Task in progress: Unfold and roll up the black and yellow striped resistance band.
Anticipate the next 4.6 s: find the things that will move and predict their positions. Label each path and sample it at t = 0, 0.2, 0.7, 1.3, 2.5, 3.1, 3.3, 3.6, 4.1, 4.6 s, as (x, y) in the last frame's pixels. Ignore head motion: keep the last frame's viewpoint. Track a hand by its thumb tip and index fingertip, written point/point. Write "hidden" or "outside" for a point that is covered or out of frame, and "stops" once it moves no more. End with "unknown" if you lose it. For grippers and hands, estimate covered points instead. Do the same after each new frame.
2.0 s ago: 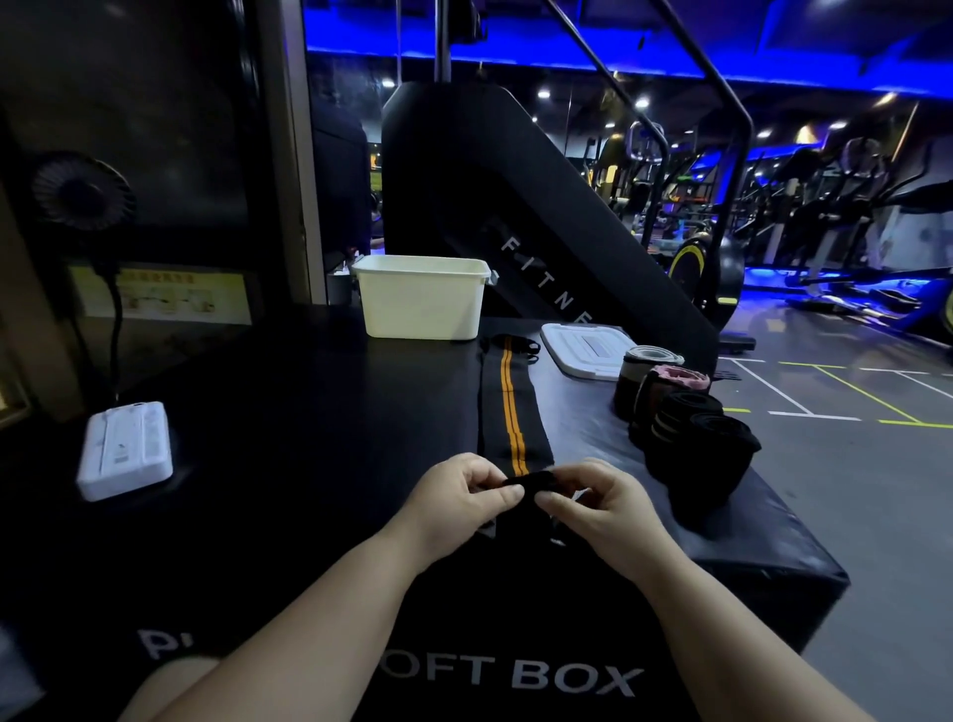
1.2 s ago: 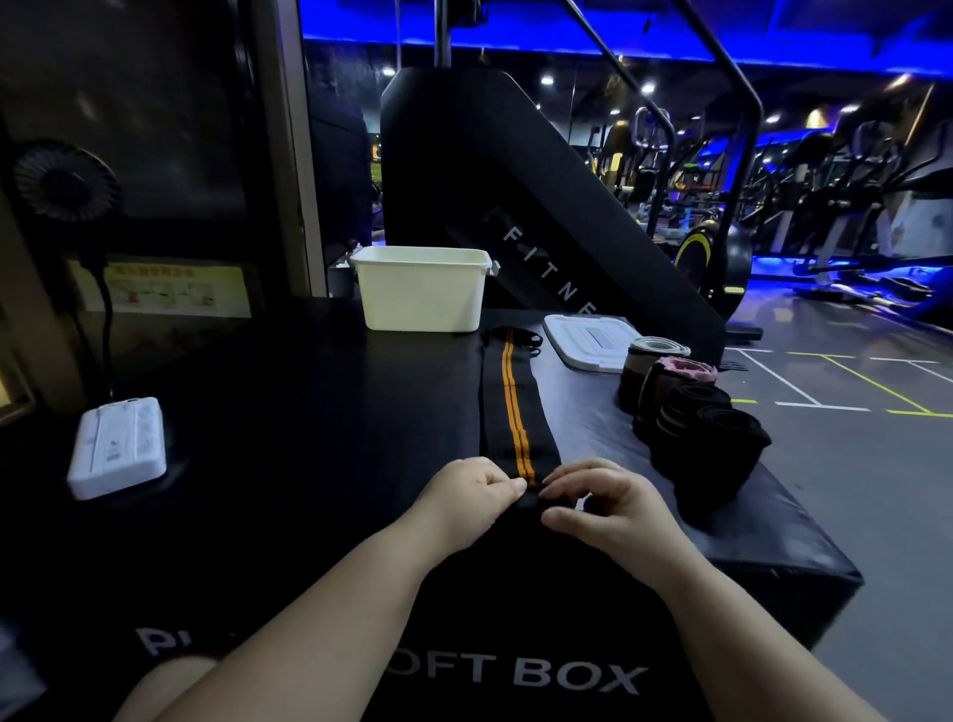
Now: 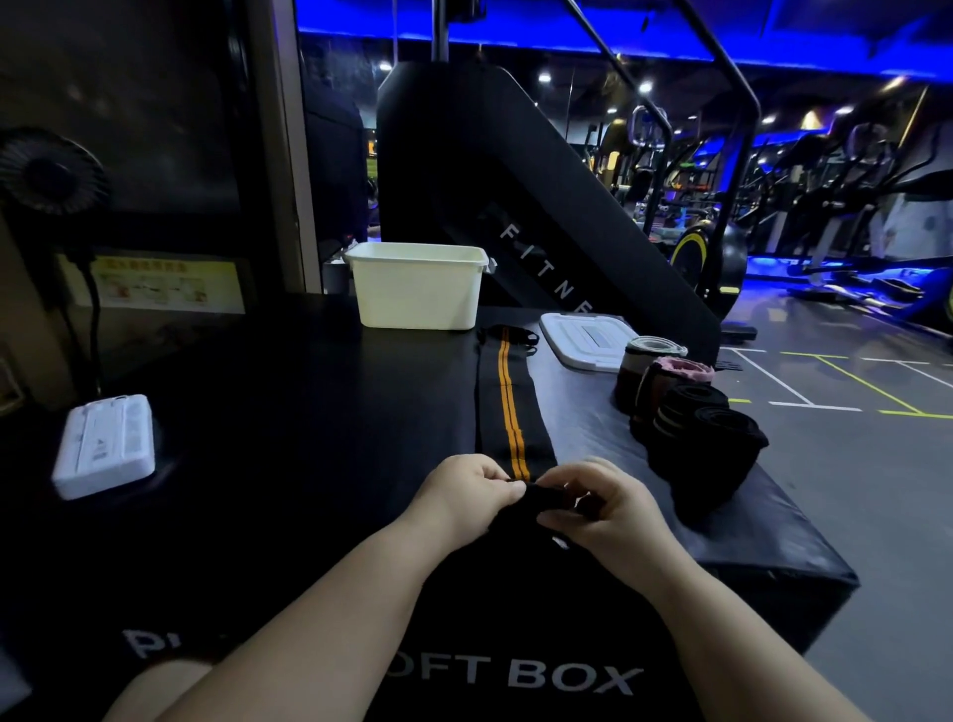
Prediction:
left hand: (522, 482)/(510, 498) (523, 480)/(515, 496) (517, 489)/(519, 478) (514, 454)/(489, 486) (518, 467)/(517, 460) (510, 454)/(506, 466) (508, 447)/(500, 467) (516, 440)/(483, 479) (512, 446)/(504, 442) (512, 470)/(505, 462)
right hand: (539, 522)/(537, 489) (536, 511)/(535, 488) (537, 482)/(535, 480) (536, 498)/(531, 458) (540, 498)/(529, 459) (530, 461)/(529, 466) (529, 457)/(530, 468) (534, 469)/(535, 461) (539, 498)/(528, 458) (537, 476)/(536, 457)

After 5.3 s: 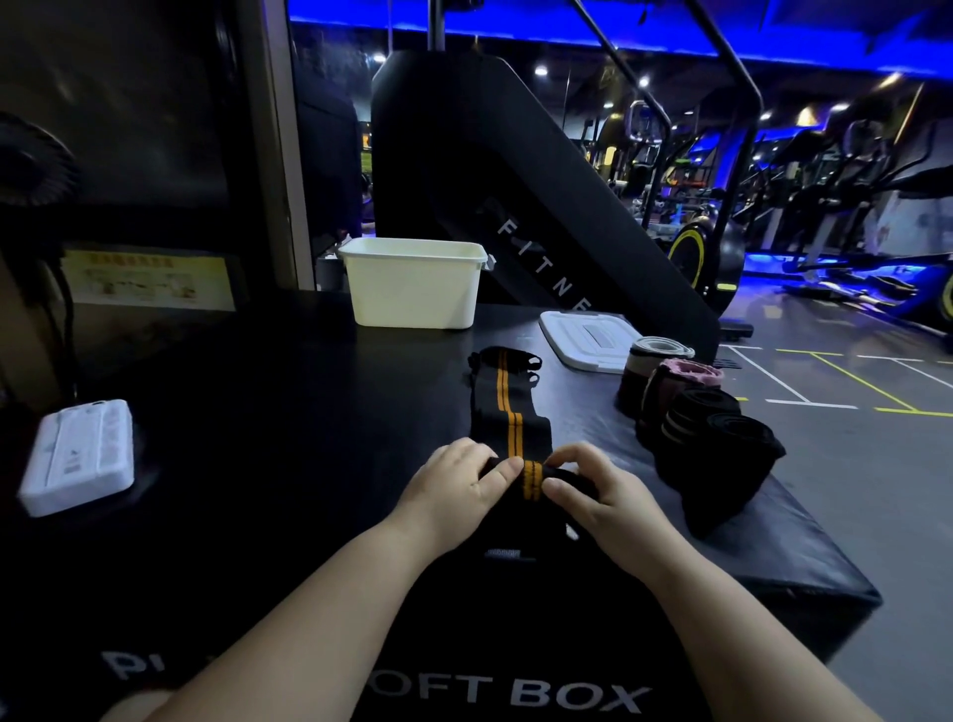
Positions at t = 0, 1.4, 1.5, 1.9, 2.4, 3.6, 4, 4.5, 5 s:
right hand: (541, 484)/(544, 475) (512, 437)/(516, 422) (512, 441)/(514, 421) (508, 427)/(508, 404) (515, 390)/(510, 374) (505, 394)/(509, 362) (507, 389)/(507, 363) (488, 407)/(485, 381) (486, 403)/(483, 379)

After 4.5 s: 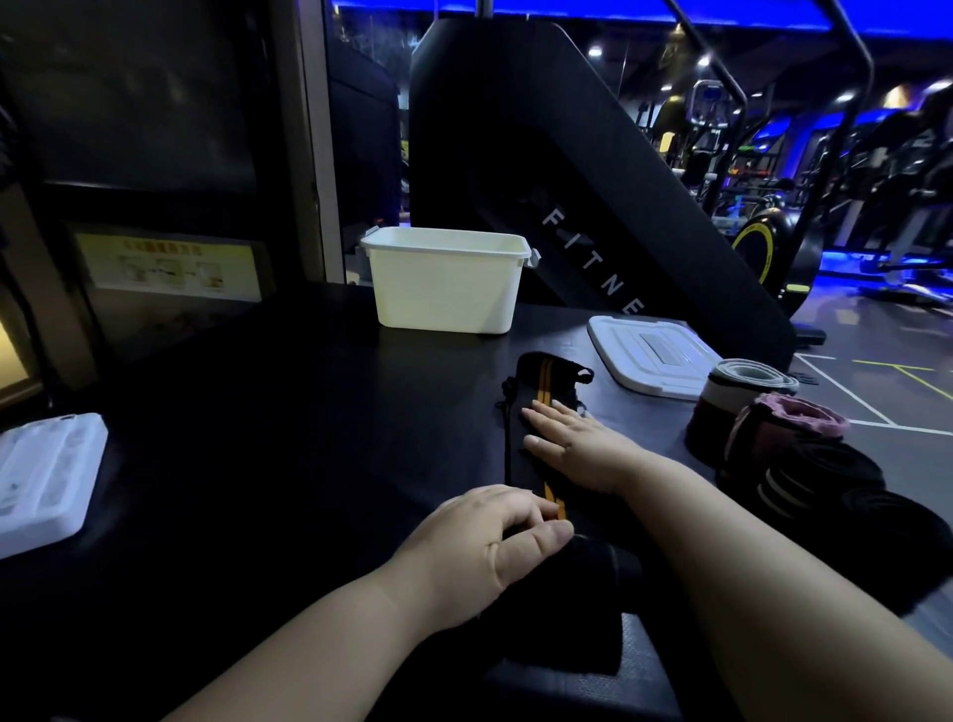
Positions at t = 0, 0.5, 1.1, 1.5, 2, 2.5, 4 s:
black and yellow striped resistance band: (560, 506) (559, 504) (554, 508) (560, 504) (553, 488) (556, 505) (553, 492)
left hand: (570, 527)/(550, 547) (568, 521)/(550, 539) (560, 514)/(535, 549) (562, 528)/(558, 521) (543, 496)/(532, 518) (539, 483)/(535, 505) (539, 502)/(537, 469)
right hand: (524, 440)/(522, 404) (522, 435)/(520, 402) (596, 613)/(592, 544) (592, 557)/(596, 525) (584, 509)/(578, 489) (560, 563)/(585, 516) (571, 540)/(582, 466)

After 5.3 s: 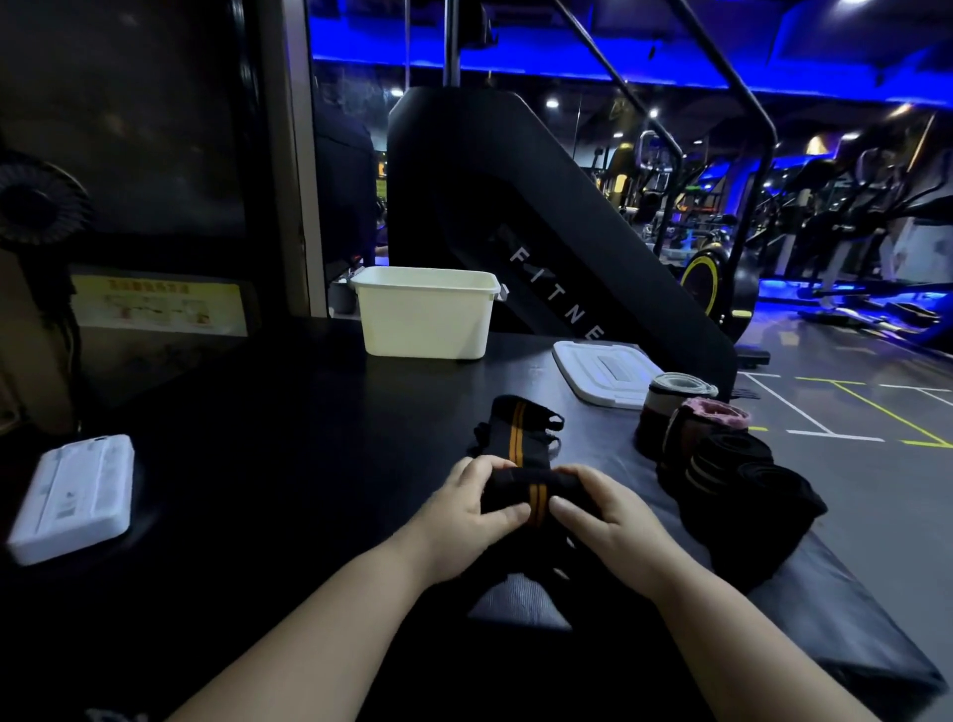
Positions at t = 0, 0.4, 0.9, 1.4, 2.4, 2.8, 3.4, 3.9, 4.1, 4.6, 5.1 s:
black and yellow striped resistance band: (529, 478) (534, 492) (533, 488) (534, 491) (540, 496) (540, 498) (540, 496) (538, 493) (541, 488) (539, 481) (523, 455)
left hand: (526, 507)/(518, 468) (529, 487)/(506, 508) (517, 498)/(523, 469) (525, 507)/(521, 477) (528, 499)/(523, 467) (527, 504)/(519, 470) (532, 485)/(517, 463) (519, 490)/(511, 456) (519, 503)/(506, 449) (508, 478)/(466, 514) (512, 452)/(485, 467)
right hand: (548, 504)/(541, 478) (551, 499)/(547, 487) (536, 511)/(538, 477) (545, 527)/(543, 479) (555, 502)/(554, 485) (551, 510)/(553, 477) (552, 504)/(548, 477) (541, 531)/(550, 467) (541, 518)/(550, 472) (537, 497)/(546, 463) (531, 473)/(548, 472)

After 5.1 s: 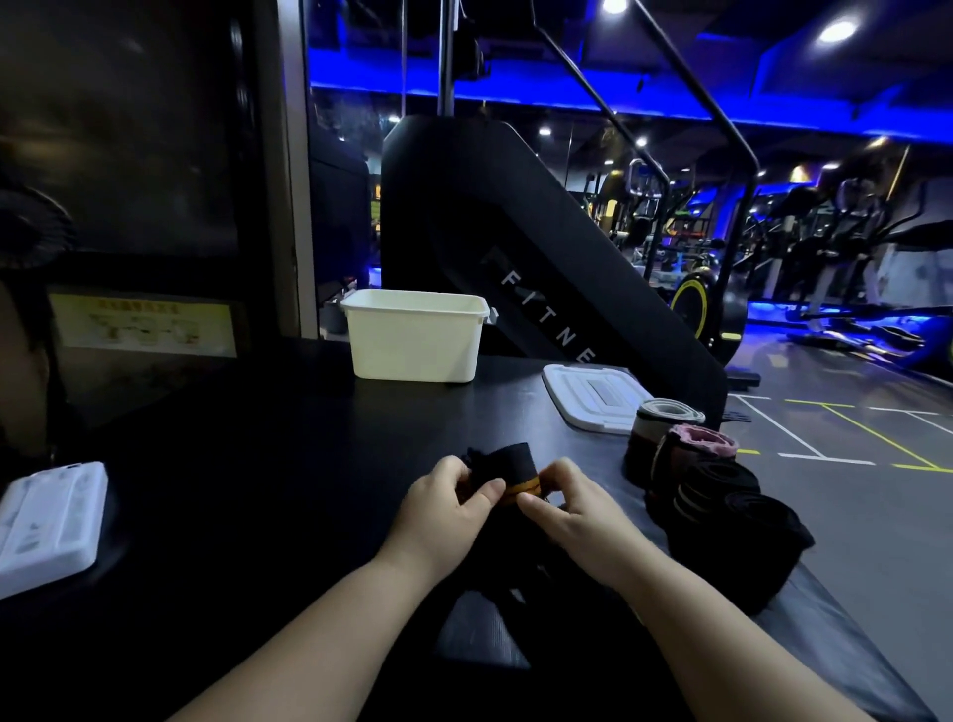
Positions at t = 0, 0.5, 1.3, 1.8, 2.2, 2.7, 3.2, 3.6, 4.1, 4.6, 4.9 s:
black and yellow striped resistance band: (509, 478) (503, 426) (495, 436) (500, 443) (506, 449) (509, 451) (511, 455) (514, 458) (514, 457) (507, 453) (498, 448)
left hand: (497, 475)/(470, 490) (509, 449)/(495, 401) (506, 455)/(488, 410) (508, 472)/(501, 418) (508, 475)/(508, 428) (512, 480)/(516, 430) (506, 486)/(516, 436) (507, 487)/(516, 431) (507, 485)/(519, 431) (503, 463)/(513, 416) (500, 460)/(504, 410)
right hand: (517, 497)/(534, 495) (501, 457)/(528, 428) (513, 435)/(518, 433) (512, 445)/(515, 427) (513, 421)/(514, 413) (516, 409)/(519, 419) (528, 403)/(532, 412) (532, 430)/(517, 411) (529, 428)/(541, 431) (542, 415)/(567, 430) (531, 439)/(551, 434)

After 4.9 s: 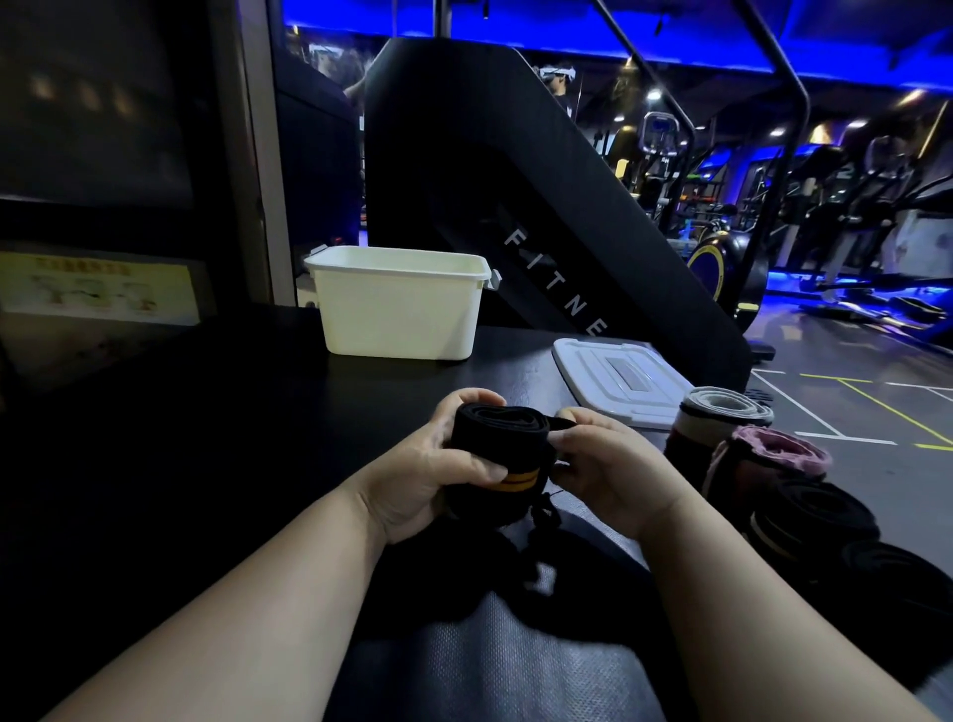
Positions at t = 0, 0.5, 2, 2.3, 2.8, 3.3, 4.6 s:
black and yellow striped resistance band: (500, 463) (500, 442) (496, 431) (501, 442) (505, 457) (498, 457) (507, 455)
left hand: (502, 486)/(508, 408) (518, 472)/(497, 394) (519, 452)/(504, 400) (503, 451)/(512, 409) (505, 465)/(513, 417) (495, 482)/(473, 451) (499, 415)/(466, 428)
right hand: (547, 450)/(575, 444) (511, 458)/(545, 457) (521, 433)/(525, 447) (522, 434)/(539, 431) (512, 452)/(496, 436) (505, 457)/(488, 437) (503, 414)/(498, 426)

